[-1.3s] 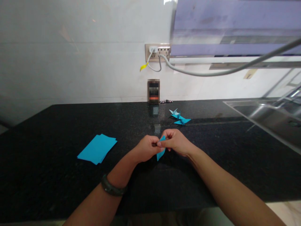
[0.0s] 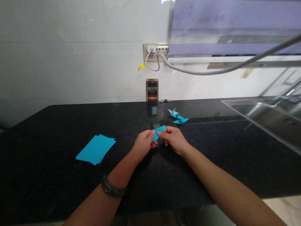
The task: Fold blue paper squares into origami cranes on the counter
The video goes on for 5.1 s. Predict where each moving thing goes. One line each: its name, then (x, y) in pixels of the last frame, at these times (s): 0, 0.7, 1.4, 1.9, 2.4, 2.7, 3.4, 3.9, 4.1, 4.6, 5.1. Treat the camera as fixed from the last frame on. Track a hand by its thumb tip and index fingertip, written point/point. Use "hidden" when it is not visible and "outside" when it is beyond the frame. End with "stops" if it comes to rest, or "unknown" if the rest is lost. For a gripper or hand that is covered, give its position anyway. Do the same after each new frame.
blue paper origami crane: (159, 132) (156, 127) (157, 131) (158, 134) (158, 134) (157, 134) (157, 132) (157, 128) (155, 126) (157, 133) (160, 138)
left hand: (157, 132)/(158, 138) (158, 130)/(160, 137) (156, 132)/(151, 129) (158, 136)/(155, 133) (158, 132)/(157, 133) (158, 134)/(155, 133) (159, 133)/(156, 136) (158, 132)/(155, 129) (159, 132)/(159, 131) stops
right hand: (157, 132)/(163, 136) (159, 130)/(162, 129) (159, 132)/(161, 129) (160, 136)/(160, 134) (162, 136)/(159, 137) (162, 133)/(160, 132) (158, 134)/(160, 137) (159, 131)/(161, 134) (158, 134)/(155, 136) (158, 133)/(159, 132) (162, 135)/(161, 134)

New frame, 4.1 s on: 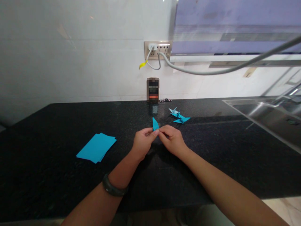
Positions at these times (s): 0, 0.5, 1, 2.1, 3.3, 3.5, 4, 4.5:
blue paper origami crane: (156, 126) (158, 132) (160, 137) (159, 138) (157, 132) (157, 134) (157, 130) (158, 133)
right hand: (159, 133)/(156, 135) (159, 132)/(160, 131) (163, 134)/(161, 134) (158, 131)/(161, 135) (160, 129)/(160, 131) (161, 131)/(160, 133) (161, 132)/(157, 133) (160, 134)/(156, 126)

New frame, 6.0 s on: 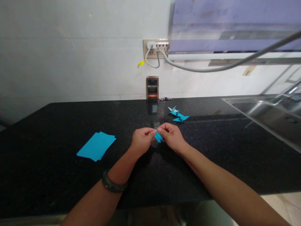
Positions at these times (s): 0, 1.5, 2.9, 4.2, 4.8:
blue paper origami crane: (158, 136) (155, 134) (157, 134) (157, 130) (156, 130)
left hand: (156, 131)/(157, 134) (154, 128)/(151, 129) (157, 130)/(154, 132) (157, 132)/(155, 132) (158, 133)/(156, 130)
right hand: (157, 129)/(158, 133) (158, 132)/(157, 126) (157, 131)/(159, 133) (158, 133)/(159, 135) (158, 131)/(159, 122)

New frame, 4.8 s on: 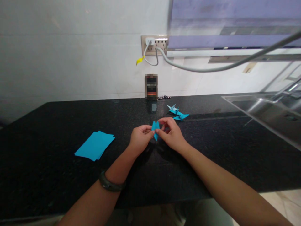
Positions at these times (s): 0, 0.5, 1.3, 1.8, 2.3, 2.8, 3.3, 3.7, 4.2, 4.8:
left hand: (158, 132)/(156, 129) (156, 133)/(156, 130) (158, 132)/(157, 128) (157, 131)/(156, 130) (159, 132)/(157, 128) (156, 131)/(155, 133) (156, 128)/(155, 131) (155, 126)/(154, 134) (155, 124)/(157, 125) (158, 129)/(156, 123)
right hand: (158, 130)/(159, 121) (158, 130)/(155, 123) (160, 132)/(157, 133) (161, 133)/(158, 134) (156, 131)/(158, 131) (155, 132)/(159, 134) (158, 129)/(158, 131) (156, 130)/(158, 133) (153, 137)/(155, 131) (157, 128)/(159, 130)

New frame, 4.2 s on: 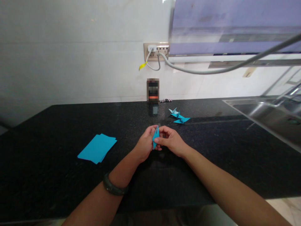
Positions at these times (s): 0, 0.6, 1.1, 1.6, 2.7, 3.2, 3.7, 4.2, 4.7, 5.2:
left hand: (156, 128)/(159, 128) (160, 133)/(158, 126) (157, 131)/(159, 134) (157, 131)/(158, 134) (160, 135)/(158, 136) (159, 133)/(158, 135) (158, 132)/(157, 135) (157, 131)/(157, 133) (158, 132)/(157, 136) (158, 132)/(157, 136)
right hand: (155, 140)/(156, 134) (158, 132)/(160, 133) (159, 133)/(160, 138) stops

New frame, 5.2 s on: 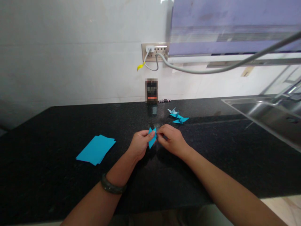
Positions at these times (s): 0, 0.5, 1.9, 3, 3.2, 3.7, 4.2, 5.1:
blue paper origami crane: (152, 137) (152, 138) (152, 136) (155, 134) (156, 137) (156, 133) (156, 131) (156, 128)
left hand: (157, 133)/(156, 137) (157, 133)/(156, 138) (156, 132)/(155, 135) (157, 133)/(150, 129) (159, 135)/(152, 129) (156, 131)/(155, 138) (153, 130)/(154, 136) (149, 130)/(148, 133)
right hand: (159, 135)/(156, 137) (159, 134)/(157, 137) (158, 136)/(157, 135) (162, 126)/(161, 134) (158, 129)/(162, 135) (157, 133)/(159, 139) (160, 131)/(159, 134) (162, 128)/(163, 131)

